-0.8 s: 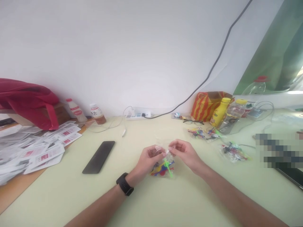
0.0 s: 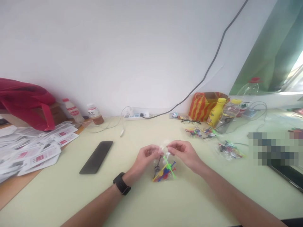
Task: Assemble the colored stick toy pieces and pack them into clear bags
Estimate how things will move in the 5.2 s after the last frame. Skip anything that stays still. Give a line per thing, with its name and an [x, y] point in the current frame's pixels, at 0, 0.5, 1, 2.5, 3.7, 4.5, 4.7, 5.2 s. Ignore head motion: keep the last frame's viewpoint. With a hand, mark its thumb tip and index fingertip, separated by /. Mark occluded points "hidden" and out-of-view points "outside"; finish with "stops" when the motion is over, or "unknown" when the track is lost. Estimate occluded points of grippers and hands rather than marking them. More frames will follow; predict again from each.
clear bag of colored stick toy pieces: [164, 167] [162, 169] [160, 176] [161, 162] [163, 165] [161, 164] stops
left hand: [163, 152]/[162, 154] [162, 150]/[162, 153] [164, 160]/[165, 159] [159, 150]/[160, 152] [161, 150]/[161, 152] [154, 146]/[156, 145] [152, 144]/[154, 147] [157, 146]/[156, 145]
right hand: [168, 148]/[167, 149] [169, 154]/[169, 152] [164, 158]/[165, 155] [166, 149]/[167, 151] [165, 156]/[167, 150] [172, 146]/[167, 145] [172, 147]/[167, 148] [167, 148]/[166, 149]

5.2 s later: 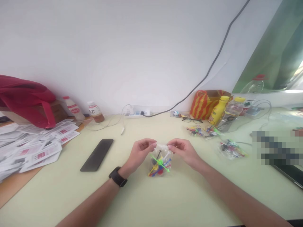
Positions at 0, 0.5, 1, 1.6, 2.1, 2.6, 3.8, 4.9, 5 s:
clear bag of colored stick toy pieces: [160, 162] [161, 166] [162, 164] [161, 161] [162, 160] [162, 160] [164, 168] [165, 174] [165, 174]
left hand: [157, 145]/[157, 144] [160, 150]/[160, 149] [157, 147]/[157, 147] [154, 146]/[157, 147] [156, 148]/[156, 147] [157, 148]/[157, 144] [163, 153]/[163, 158] [162, 157]/[160, 163] [162, 157]/[157, 163]
right hand: [168, 147]/[167, 148] [167, 148]/[166, 150] [170, 147]/[166, 143] [171, 146]/[168, 147] [170, 146]/[169, 147] [169, 147]/[168, 144] [171, 152]/[170, 155] [166, 158]/[169, 162] [166, 159]/[171, 163]

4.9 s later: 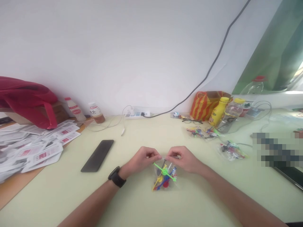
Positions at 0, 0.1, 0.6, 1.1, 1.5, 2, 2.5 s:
clear bag of colored stick toy pieces: [164, 174] [164, 174] [162, 174] [150, 157] [163, 171] [163, 174] [170, 156]
left hand: [162, 157]/[160, 163] [162, 157]/[157, 163] [165, 159]/[163, 163] [149, 142]/[149, 146] [162, 156]/[162, 160] [160, 157]/[158, 162] [151, 143]/[149, 152]
right hand: [166, 159]/[169, 163] [166, 159]/[170, 163] [166, 160]/[171, 163] [179, 139]/[180, 142] [165, 154]/[168, 160] [168, 163]/[171, 165] [178, 148]/[178, 152]

